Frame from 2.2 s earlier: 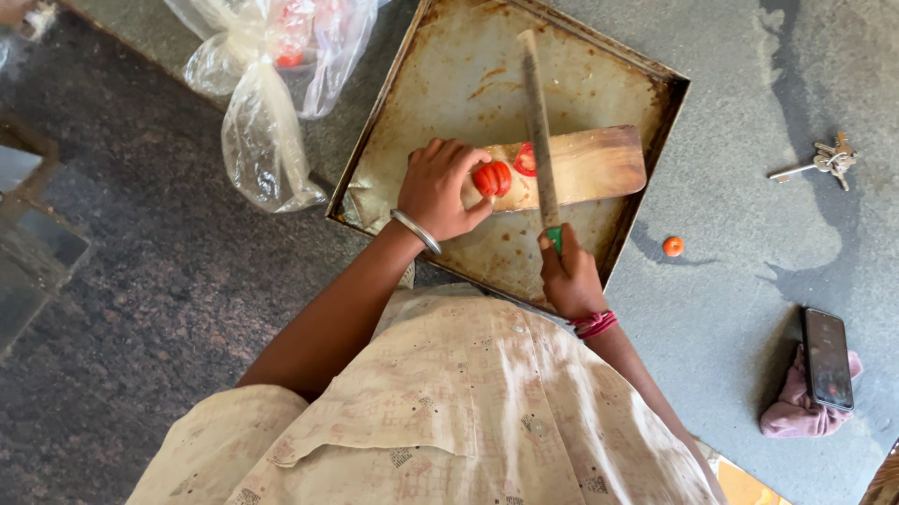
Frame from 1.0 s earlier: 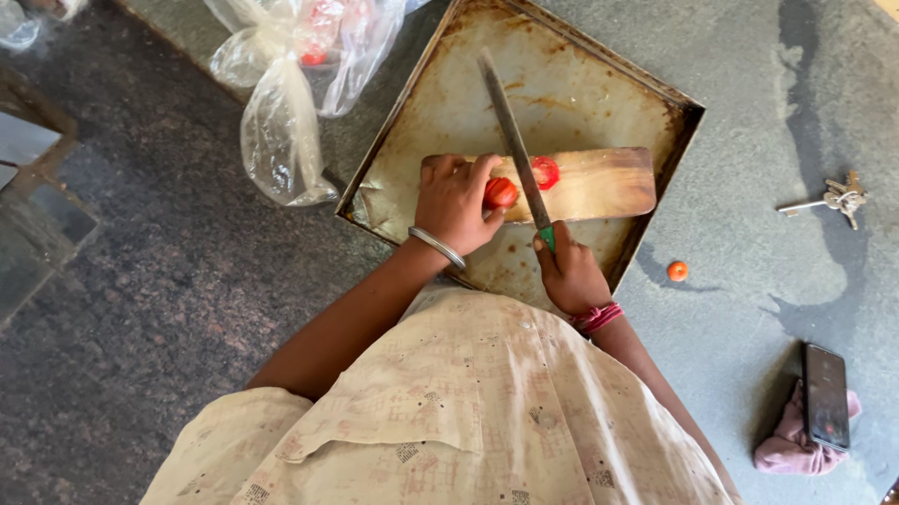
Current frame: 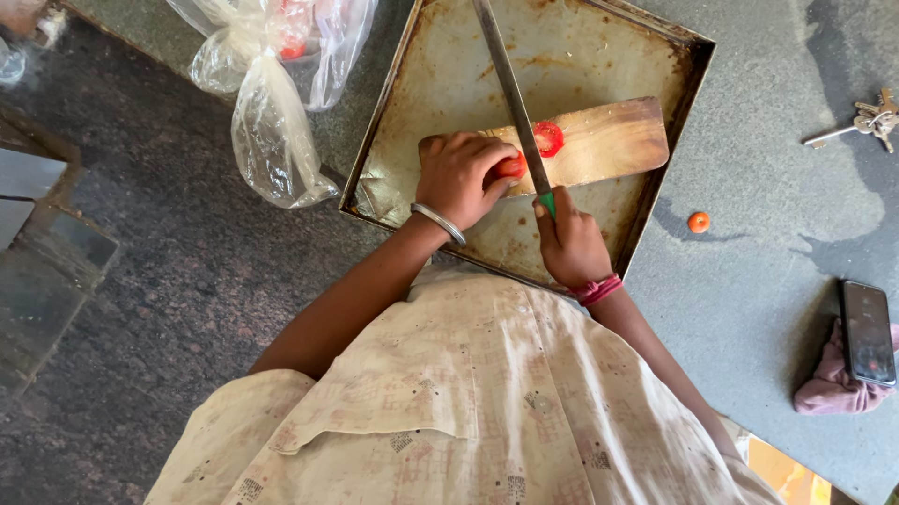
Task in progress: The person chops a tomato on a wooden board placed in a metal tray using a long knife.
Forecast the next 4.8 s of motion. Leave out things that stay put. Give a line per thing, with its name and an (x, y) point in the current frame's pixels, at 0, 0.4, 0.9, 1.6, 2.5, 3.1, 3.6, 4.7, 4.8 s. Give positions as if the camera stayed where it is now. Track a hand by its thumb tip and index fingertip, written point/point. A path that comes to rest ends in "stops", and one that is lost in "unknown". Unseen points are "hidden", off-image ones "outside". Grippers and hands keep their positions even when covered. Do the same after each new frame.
long knife with green handle: (515, 105) (521, 104) (512, 113) (512, 103) (524, 102) (517, 131) (518, 139) (521, 143) (532, 184)
right hand: (540, 207)/(545, 202) (540, 206)/(544, 200) (536, 213)/(547, 199) (529, 198)/(542, 197) (532, 202)/(545, 195) (541, 232)/(550, 223) (542, 239)/(551, 230) (539, 234)/(555, 232) (550, 277)/(560, 274)

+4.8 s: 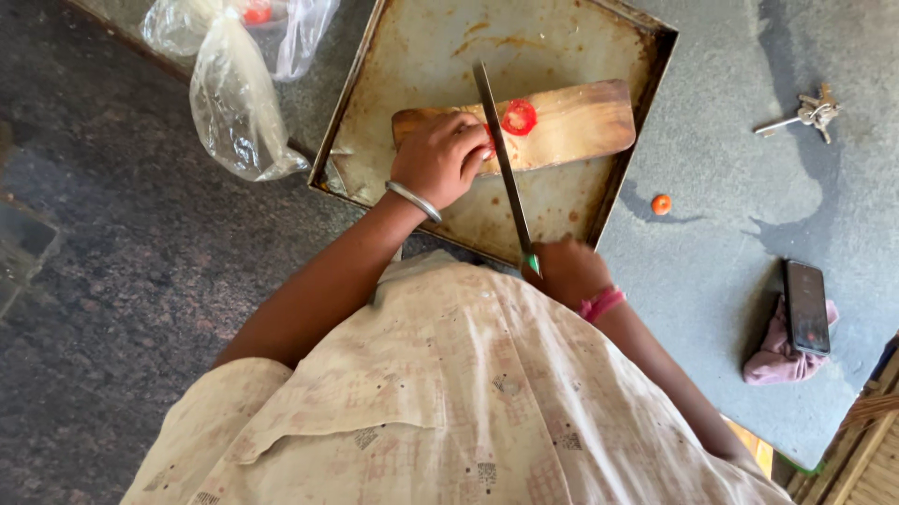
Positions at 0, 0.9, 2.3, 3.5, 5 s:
long knife with green handle: (507, 168) (505, 166) (494, 144) (497, 95) (493, 94)
right hand: (525, 262)/(535, 259) (528, 264)/(532, 257) (515, 238)/(528, 230) (522, 195)/(533, 199) (507, 201)/(519, 203)

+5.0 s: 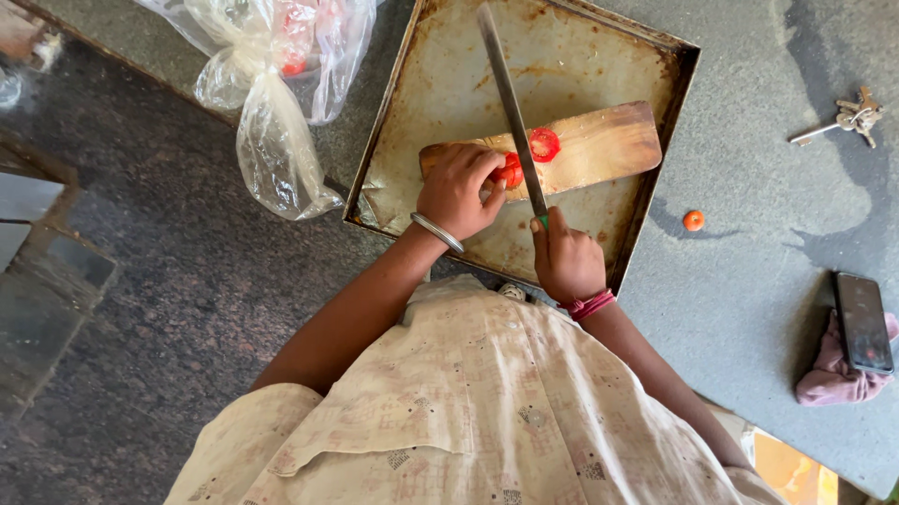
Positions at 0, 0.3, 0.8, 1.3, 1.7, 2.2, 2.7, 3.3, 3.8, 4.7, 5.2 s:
long knife with green handle: (514, 119) (480, 106) (520, 182) (481, 136) (487, 118) (494, 151) (484, 133) (501, 171) (493, 157) (480, 141) (475, 139)
left hand: (502, 179)/(500, 164) (501, 179)/(497, 168) (501, 176)/(496, 168) (496, 181)/(492, 170) (495, 181)/(491, 173) (496, 181)/(489, 175) (493, 179)/(487, 169) (490, 181)/(486, 161) (484, 180)/(487, 154) stops
right hand: (532, 222)/(545, 223) (514, 205)/(531, 207) (566, 268)/(584, 264) (518, 218)/(538, 217) (518, 212)/(535, 211) (536, 237)/(552, 231) (517, 227)/(534, 223) (545, 252)/(561, 252) (536, 234)/(553, 231) (523, 224)/(538, 219) (519, 226)/(533, 223)

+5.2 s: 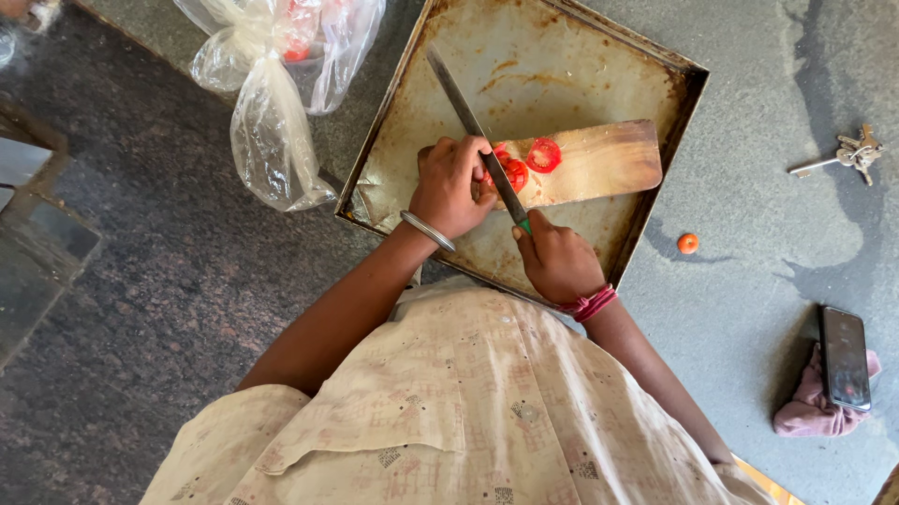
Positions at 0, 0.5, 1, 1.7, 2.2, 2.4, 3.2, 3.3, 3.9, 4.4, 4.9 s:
long knife with green handle: (480, 143) (472, 139) (474, 149) (472, 143) (487, 169) (521, 156) (515, 149) (512, 155) (491, 151) (482, 147) (528, 158)
right hand: (518, 232)/(531, 230) (510, 234)/(527, 229) (514, 242)/(530, 236) (512, 235)/(530, 231) (530, 260)/(546, 254) (541, 256)/(551, 254) (538, 243)/(551, 246) (536, 247)/(549, 252) (523, 241)/(538, 241) (515, 242)/(532, 237) (557, 243)/(558, 255)

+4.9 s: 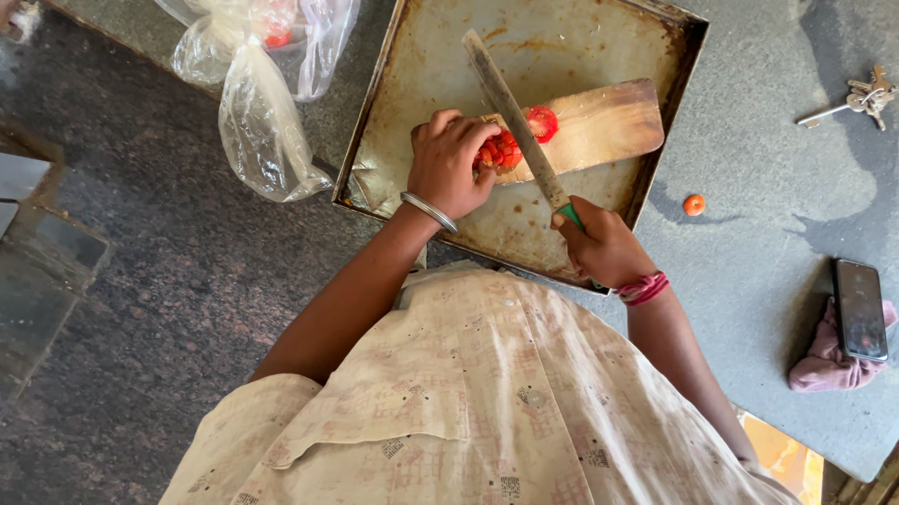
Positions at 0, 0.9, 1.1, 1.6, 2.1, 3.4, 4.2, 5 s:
long knife with green handle: (523, 133) (506, 139) (505, 133) (518, 129) (516, 134) (497, 131) (489, 132) (486, 126)
left hand: (483, 165)/(493, 132) (488, 162)/(483, 149) (483, 162)/(485, 145) (496, 172)/(499, 151) (486, 174)/(485, 153) stops
right hand: (556, 220)/(558, 233) (538, 224)/(553, 227) (538, 222)/(554, 225) (543, 217)/(559, 220) (541, 221)/(557, 224) (530, 222)/(545, 225) stops

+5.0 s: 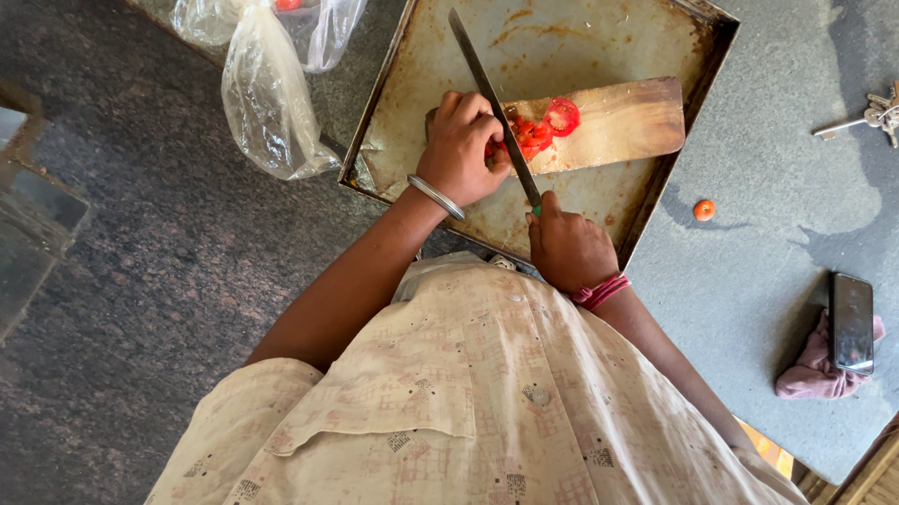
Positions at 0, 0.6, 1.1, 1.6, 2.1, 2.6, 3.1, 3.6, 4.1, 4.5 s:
long knife with green handle: (496, 114) (492, 111) (486, 100) (558, 104) (557, 118) (525, 131) (513, 131) (515, 132) (494, 127) (490, 128)
red tomato: (527, 137) (523, 134) (525, 135) (513, 144) (517, 134) (509, 146) (507, 153) stops
left hand: (497, 153)/(490, 146) (497, 149)/(489, 140) (495, 150)/(487, 145) (516, 170)/(510, 131) (511, 158)/(508, 126) (509, 162)/(499, 131) (504, 165)/(496, 148) (509, 162)/(495, 151) (507, 167)/(494, 157) (504, 171)/(492, 159)
right hand: (531, 218)/(549, 215) (525, 213)/(543, 209) (520, 205)/(538, 198) (571, 204)/(574, 220) (573, 215)/(579, 232) (551, 218)/(562, 219) (543, 220)/(556, 221) (543, 222)/(557, 221) (537, 224)/(552, 214) (532, 224)/(547, 213)

